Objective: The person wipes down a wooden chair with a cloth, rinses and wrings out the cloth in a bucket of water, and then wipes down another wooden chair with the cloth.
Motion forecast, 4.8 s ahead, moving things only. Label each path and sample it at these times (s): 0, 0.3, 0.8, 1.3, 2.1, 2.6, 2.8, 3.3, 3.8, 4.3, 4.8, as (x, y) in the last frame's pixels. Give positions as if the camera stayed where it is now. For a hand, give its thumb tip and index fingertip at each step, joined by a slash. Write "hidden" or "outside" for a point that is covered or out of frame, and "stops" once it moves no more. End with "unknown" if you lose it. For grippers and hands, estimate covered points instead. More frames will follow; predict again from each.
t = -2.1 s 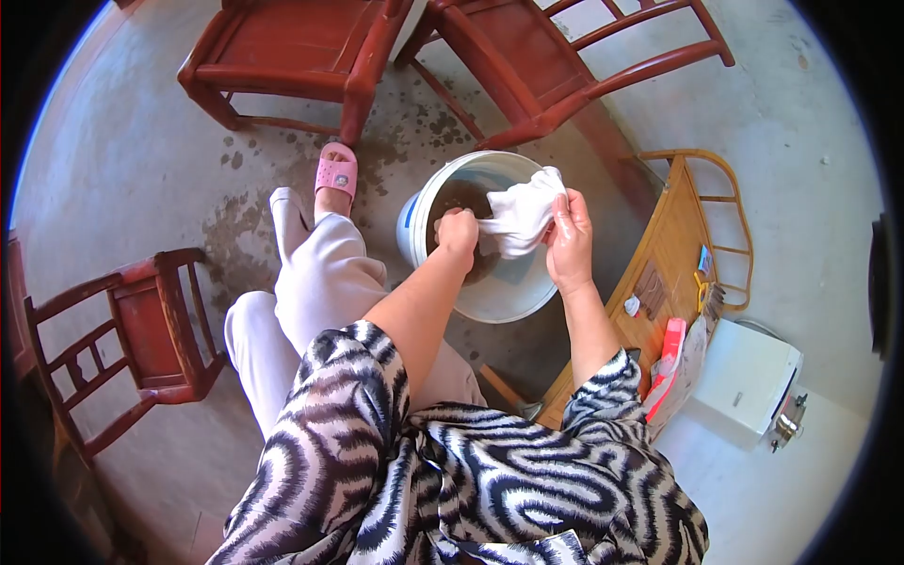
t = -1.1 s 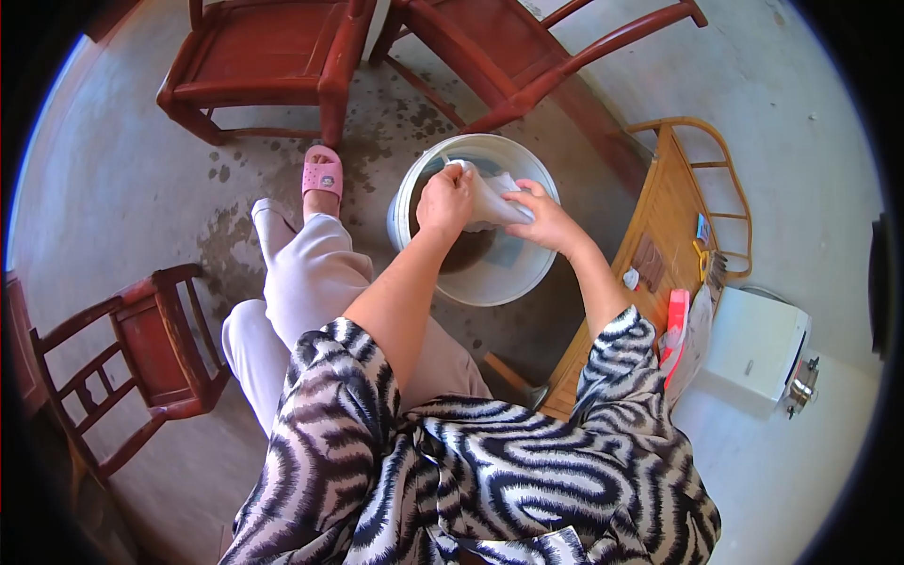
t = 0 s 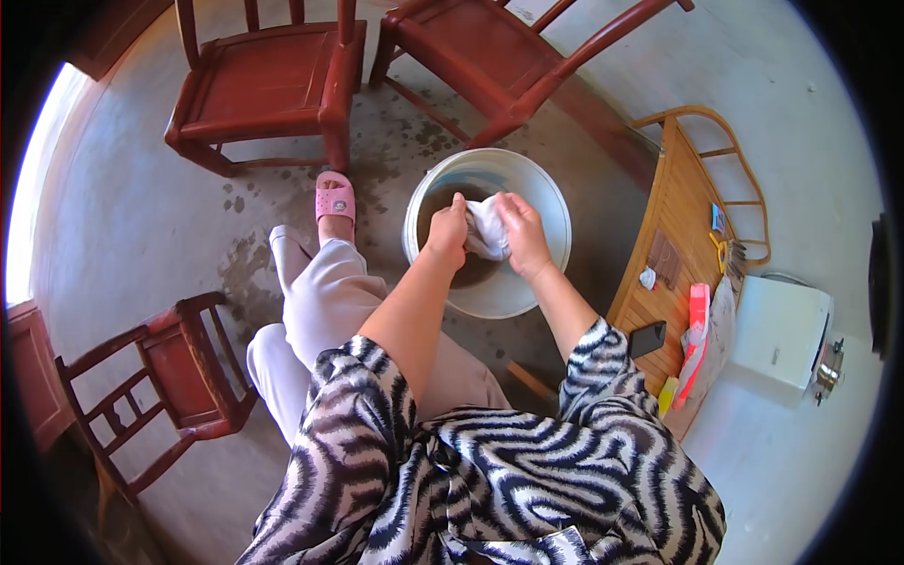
white cloth with blue patch: (484, 227) (478, 230) (491, 232) (479, 228) (494, 228) (484, 242) (478, 253) (500, 220) (484, 244) (486, 231) (473, 214)
left hand: (458, 193)/(477, 206) (460, 198)/(481, 212) (463, 192)/(486, 206) (449, 188)/(474, 208) (469, 187)/(485, 205) (468, 192)/(484, 209) (457, 188)/(484, 207) (481, 197)/(484, 202) (474, 194)/(488, 209) (467, 208)/(437, 210) (466, 209)/(454, 209)
right hand: (502, 198)/(495, 203) (477, 189)/(482, 209) (497, 196)/(488, 211) (479, 209)/(485, 219) (509, 186)/(498, 205) (473, 190)/(484, 210) (467, 196)/(480, 214) (521, 173)/(512, 194) (478, 188)/(486, 208) (479, 199)/(481, 218) (462, 221)/(462, 226)

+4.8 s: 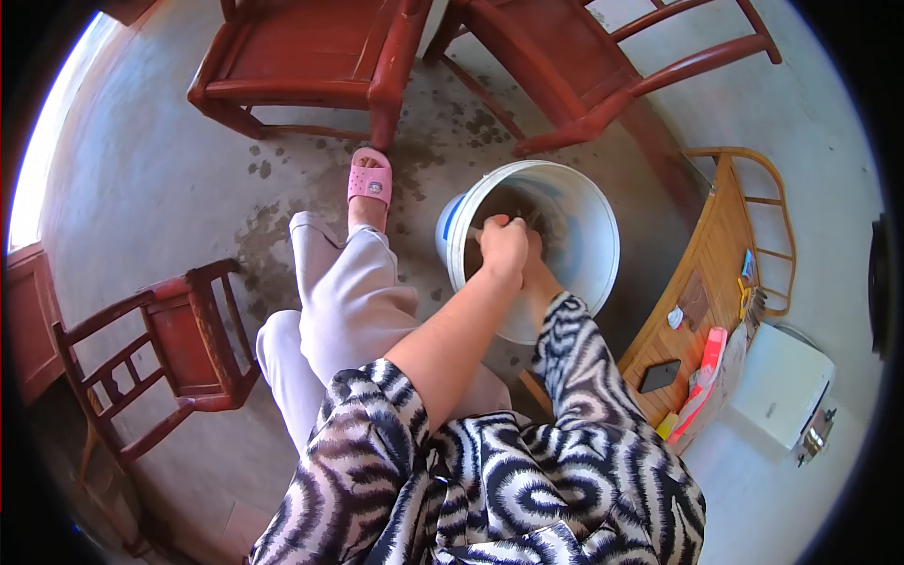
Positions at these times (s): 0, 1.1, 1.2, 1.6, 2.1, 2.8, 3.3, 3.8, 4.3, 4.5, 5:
white cloth with blue patch: (518, 223) (532, 251) (536, 246) (573, 245) (556, 250) (559, 247) (566, 233) (537, 257) (561, 238) (565, 237) (572, 236)
left hand: (516, 222)/(502, 217) (522, 214)/(536, 226) (523, 214)/(537, 228) (554, 242)/(547, 232) (538, 217)/(543, 222) (524, 222)/(526, 214) (523, 208)/(525, 202) (503, 190)/(551, 209) (521, 186)/(575, 202) (536, 192)/(579, 210) (538, 221)/(542, 203)
right hand: (503, 225)/(502, 230) (537, 219)/(539, 234) (553, 211)/(544, 229) (615, 207)/(574, 222) (577, 241)/(568, 243) (595, 231)/(593, 234) (600, 232)/(612, 241) (536, 313)/(545, 288) (608, 237)/(579, 239) (616, 218)/(591, 208) (636, 226)/(623, 196)

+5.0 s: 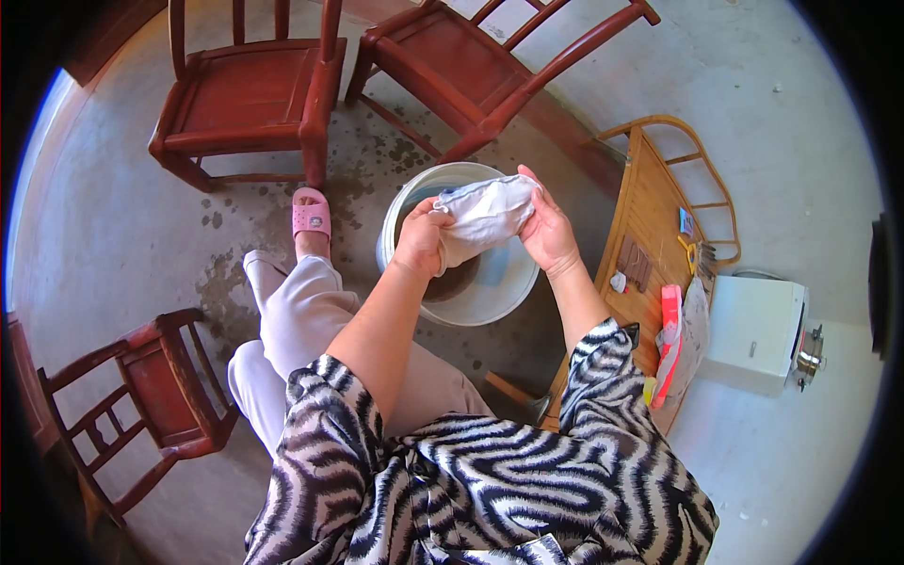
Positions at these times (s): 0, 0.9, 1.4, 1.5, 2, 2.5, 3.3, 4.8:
white cloth with blue patch: (484, 215) (475, 220) (463, 219) (463, 219) (470, 220) (465, 228) (454, 248) (453, 224)
left hand: (452, 209)/(454, 194) (458, 219)/(454, 206) (456, 195)/(468, 199) (453, 198)/(468, 199) (448, 211)/(458, 204) (440, 186)/(456, 203) (447, 205)/(465, 219) (430, 215)/(443, 209)
right hand: (537, 190)/(521, 169) (524, 200)/(514, 199) (489, 215)/(479, 190) (485, 214)/(471, 193) (499, 215)/(491, 205) (476, 194)/(473, 212) (452, 206)/(461, 223) (464, 210)/(466, 218)

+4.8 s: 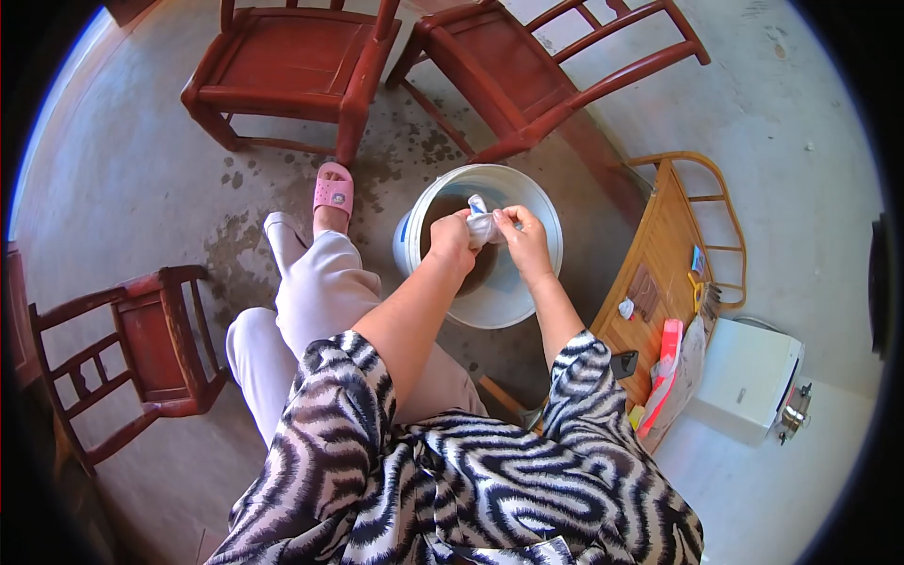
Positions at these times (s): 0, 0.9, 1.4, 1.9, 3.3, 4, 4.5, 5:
white cloth with blue patch: (482, 225) (475, 244) (478, 235) (477, 234) (478, 233) (496, 230) (475, 234) (488, 224)
left hand: (461, 212)/(473, 208) (461, 197)/(480, 211) (464, 208)/(476, 223) (451, 214)/(461, 224) (468, 211)/(482, 222) (462, 198)/(485, 217) (465, 199)/(483, 213) (455, 188)/(475, 203)
right hand: (496, 213)/(495, 221) (472, 208)/(477, 217) (479, 206)/(484, 221) (488, 208)/(476, 226) (482, 207)/(487, 222) (514, 198)/(507, 200) (474, 207)/(484, 221) (505, 196)/(497, 213)

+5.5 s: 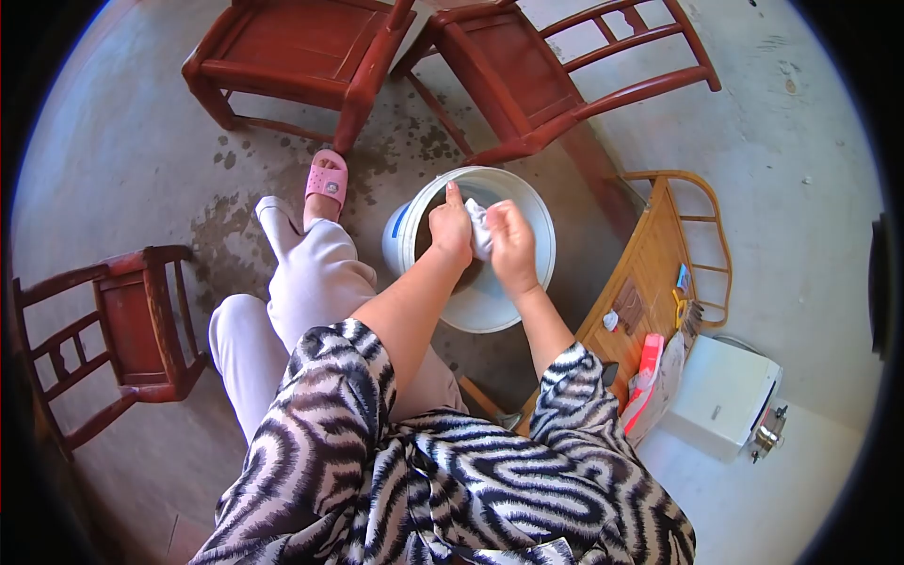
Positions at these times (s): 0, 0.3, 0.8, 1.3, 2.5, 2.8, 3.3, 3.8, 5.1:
white cloth with blue patch: (479, 229) (483, 230) (485, 230) (483, 217) (500, 221) (487, 228) (499, 232) (501, 222) (529, 220)
left hand: (450, 183)/(473, 208) (471, 193)/(485, 215) (462, 186)/(480, 206) (472, 195)/(488, 215) (477, 190)/(486, 207) (477, 190)/(491, 204) (486, 200)/(495, 213) (491, 208)/(483, 198) (496, 200)/(505, 204)
right hand: (492, 209)/(489, 220) (486, 200)/(491, 212) (502, 198)/(491, 220) (490, 204)/(490, 224) (522, 198)/(513, 200) (487, 201)/(491, 211) (514, 208)/(508, 222) (520, 219)/(523, 210) (563, 206)/(558, 202)

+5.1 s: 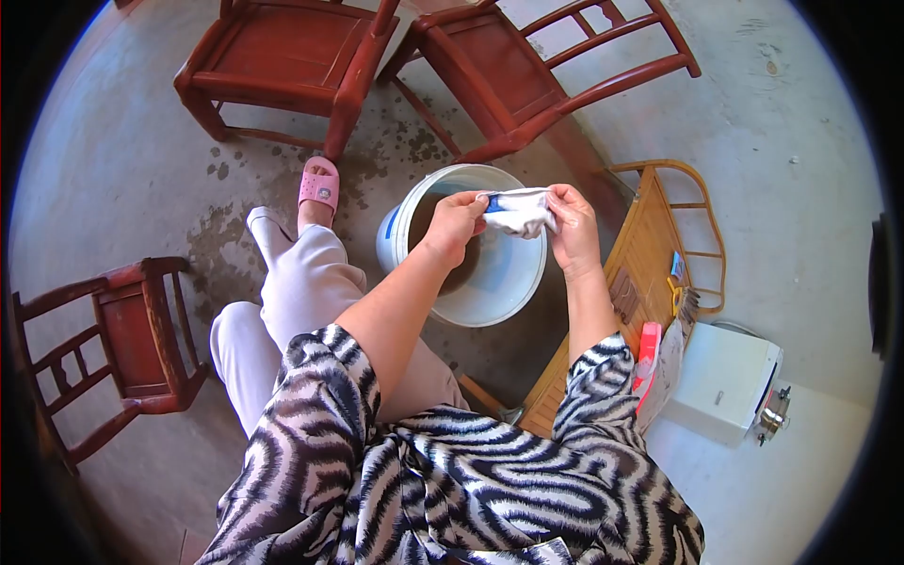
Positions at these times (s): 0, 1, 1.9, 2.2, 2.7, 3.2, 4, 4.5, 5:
white cloth with blue patch: (517, 212) (493, 209) (519, 219) (516, 215) (490, 236) (471, 227) (520, 215) (517, 229) (497, 224)
left hand: (484, 194)/(493, 198) (467, 182)/(481, 181) (496, 191)/(503, 196) (488, 186)/(495, 192) (490, 198)/(503, 219) (510, 280)/(525, 256) (467, 210)/(464, 207) (464, 206)/(470, 210) (462, 186)/(470, 184)
right hand: (549, 196)/(544, 192) (523, 218)/(521, 202) (558, 214)/(548, 198) (549, 205)/(542, 191) (496, 196)/(500, 213) (537, 207)/(511, 209) (577, 203)/(548, 191) (590, 203)/(564, 192) (528, 242)/(525, 232)

